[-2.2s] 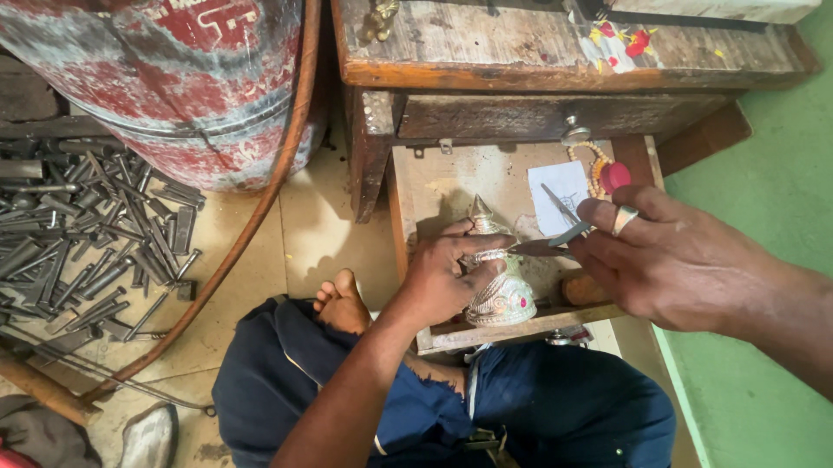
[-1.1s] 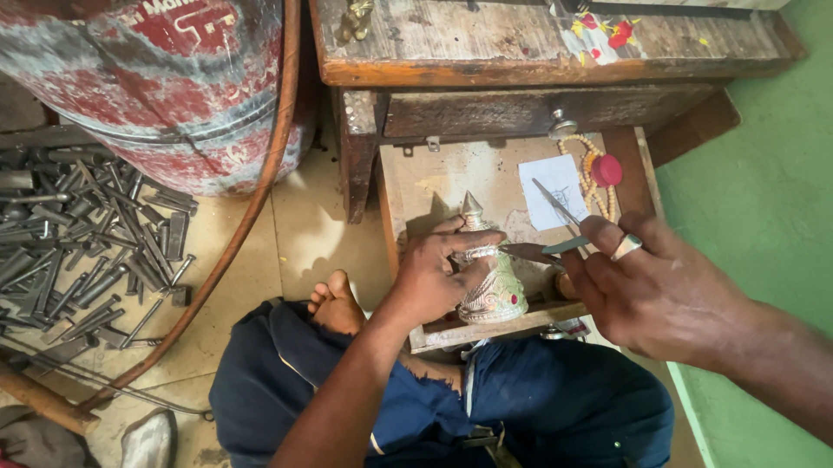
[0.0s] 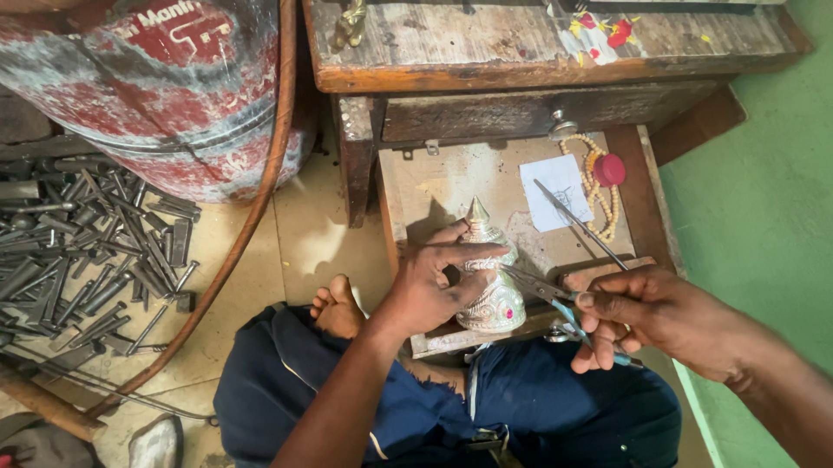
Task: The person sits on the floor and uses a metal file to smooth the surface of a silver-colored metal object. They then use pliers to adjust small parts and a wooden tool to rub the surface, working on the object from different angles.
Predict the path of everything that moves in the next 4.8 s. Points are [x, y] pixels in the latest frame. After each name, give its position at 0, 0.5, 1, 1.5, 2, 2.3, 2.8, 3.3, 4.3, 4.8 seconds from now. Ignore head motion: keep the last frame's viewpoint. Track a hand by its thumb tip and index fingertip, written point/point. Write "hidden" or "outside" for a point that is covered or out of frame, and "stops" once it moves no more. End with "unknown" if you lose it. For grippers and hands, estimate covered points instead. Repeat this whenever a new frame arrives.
blue-handled pliers: [554, 296] [560, 290] [558, 289] [560, 287] [561, 283] [561, 282] [662, 252] [551, 260] [512, 250] [514, 247]
left hand: [486, 279]/[501, 249] [487, 280]/[501, 248] [493, 280]/[506, 248] [492, 280]/[506, 250] [494, 278]/[508, 248] [491, 280]/[505, 248] [486, 276]/[497, 245] [469, 265]/[479, 238] [471, 270]/[485, 243] [473, 272]/[488, 245]
right hand: [582, 297]/[591, 329] [591, 293]/[598, 323] [596, 293]/[587, 309] [591, 290]/[576, 296] [584, 289]/[588, 313] [575, 291]/[586, 309] [715, 267]/[692, 290] [571, 294]/[580, 275] [547, 276]/[553, 264] [557, 267]/[545, 247]

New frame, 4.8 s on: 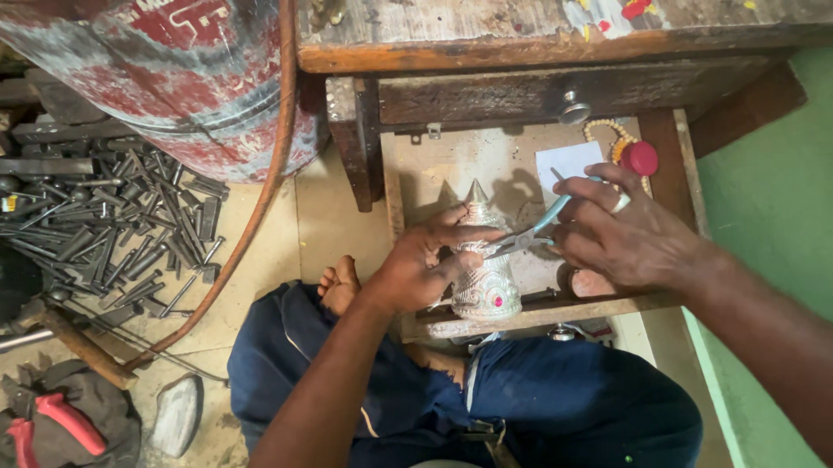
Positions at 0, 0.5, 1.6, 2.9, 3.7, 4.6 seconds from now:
blue-handled pliers: [528, 238] [525, 230] [500, 320] [495, 301] [487, 301] [501, 299]
right hand: [573, 260]/[561, 238] [585, 215]/[553, 217] [535, 349]/[512, 376] [524, 323]/[499, 358] [507, 333]/[475, 347] [533, 318]/[509, 356]

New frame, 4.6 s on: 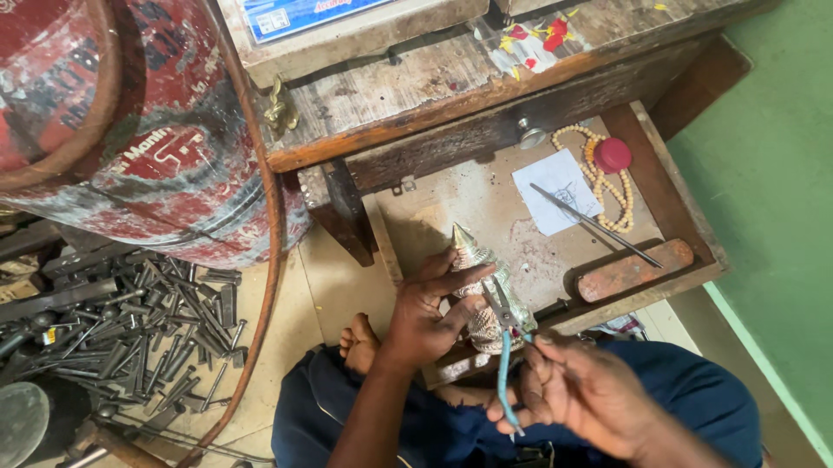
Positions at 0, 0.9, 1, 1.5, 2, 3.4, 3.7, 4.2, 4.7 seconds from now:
ornate silver crown: [488, 296] [490, 286] [489, 284] [481, 286] [471, 285] [492, 290] stops
blue-handled pliers: [508, 326] [580, 456] [580, 457] [572, 462] stops
left hand: [482, 302]/[489, 266] [477, 281]/[484, 251] [481, 276]/[487, 245] [460, 266]/[468, 245] [455, 275]/[457, 251] [488, 277]/[492, 250] [492, 281]/[494, 250] stops
right hand: [546, 335]/[532, 377] outside outside outside outside/[706, 467] [517, 270]/[512, 253] [512, 276]/[504, 257] [509, 279]/[500, 262] [505, 279]/[497, 261]

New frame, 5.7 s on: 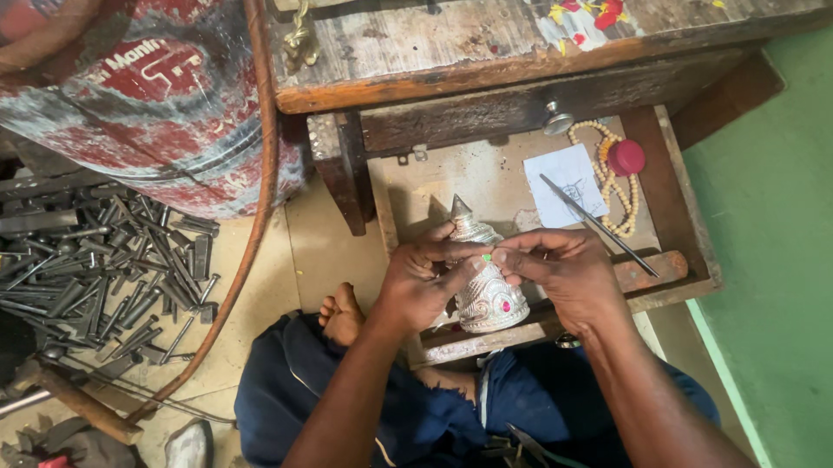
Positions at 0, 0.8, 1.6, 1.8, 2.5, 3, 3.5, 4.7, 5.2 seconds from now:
ornate silver crown: [484, 279] [484, 270] [477, 259] [475, 259] [468, 260] [478, 255] [491, 263] [496, 264] [498, 264]
yellowish wooden tool: outside outside outside outside outside outside [580, 463] [545, 245] [554, 235]
small green gemstone: [487, 257] [485, 240] [477, 220] [475, 220] [458, 216] [477, 220] [496, 224] hidden [506, 231]
left hand: [479, 266]/[485, 252] [479, 248]/[486, 230] [472, 226]/[481, 216] [469, 228]/[479, 217] [457, 230]/[465, 210] [461, 241]/[482, 213] [488, 232]/[499, 214] [495, 235]/[508, 212] [493, 237]/[504, 218]
right hand: [502, 257]/[501, 247] [504, 238]/[501, 229] [614, 407]/[602, 391] [637, 419]/[625, 406] outside outside outside/[580, 424] [552, 250]/[583, 232] [554, 245]/[594, 216]

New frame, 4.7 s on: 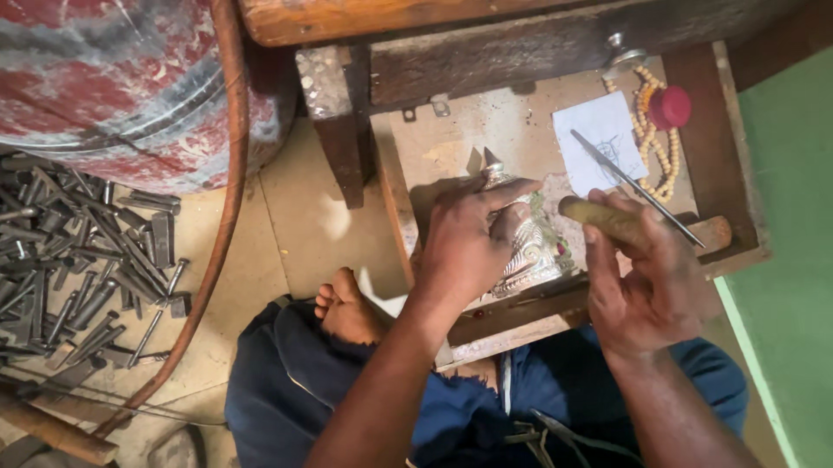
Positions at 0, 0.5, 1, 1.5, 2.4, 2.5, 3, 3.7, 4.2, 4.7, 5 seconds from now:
yellowish wooden tool: [607, 221] [609, 206] [581, 208] [609, 212] [598, 217] [605, 218] [615, 219] [615, 228] [577, 216] [624, 220] [644, 232]
left hand: [520, 204]/[536, 176] [519, 206]/[530, 183] [515, 208]/[525, 186] [513, 208]/[523, 187] [517, 210]/[526, 187] [518, 211]/[526, 187] [513, 210]/[525, 189] [510, 217]/[520, 195] [510, 210]/[521, 188] stops
right hand: [597, 222]/[649, 202] [594, 216]/[650, 180] [570, 219]/[615, 188] [581, 220]/[624, 191] [585, 224]/[635, 196] [585, 225]/[635, 199] [597, 223]/[659, 194] [596, 233]/[657, 205] [563, 234]/[594, 206] [584, 227]/[635, 198] [621, 242]/[690, 212]

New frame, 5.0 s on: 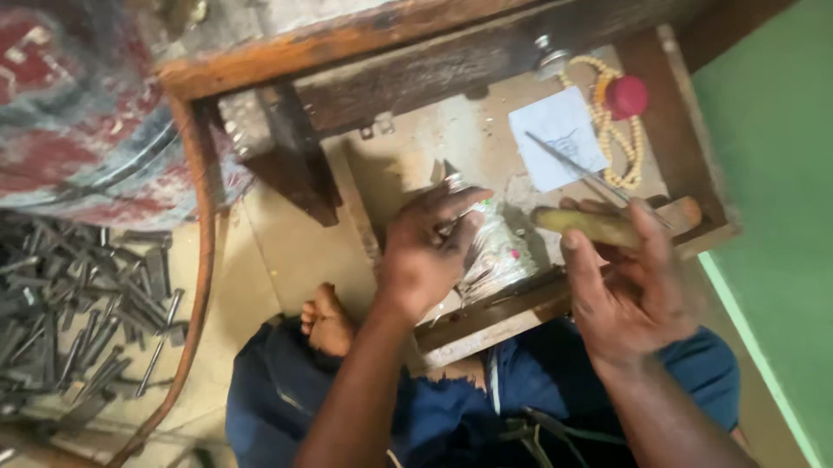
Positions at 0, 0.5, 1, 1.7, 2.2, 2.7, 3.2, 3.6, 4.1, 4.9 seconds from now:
ornate silver crown: [488, 246] [487, 249] [496, 260] [497, 264] [498, 266] [492, 245] [482, 229] stops
yellowish wooden tool: [588, 226] [594, 302] [564, 270] [556, 270] [559, 279] [567, 252] [589, 194] [568, 185] [573, 206] [617, 213]
small green gemstone: [489, 205] [492, 216] [505, 235] hidden hidden [500, 220] [482, 185] [483, 183] [482, 187] [483, 195]
left hand: [477, 217]/[482, 191] [477, 230]/[484, 199] [487, 251]/[495, 223] [495, 261]/[501, 232] [496, 265]/[503, 235] [483, 233]/[494, 207] [476, 202]/[485, 181] [474, 199]/[486, 177] [470, 203]/[483, 180] [470, 211]/[476, 187]
right hand: [581, 235]/[639, 200] [579, 292]/[589, 254] [534, 255]/[532, 233] [519, 256]/[518, 239] [522, 254]/[518, 242] [569, 245]/[566, 197] [588, 206]/[630, 156] [573, 189]/[618, 155] [545, 209]/[580, 174] [622, 222]/[678, 177]

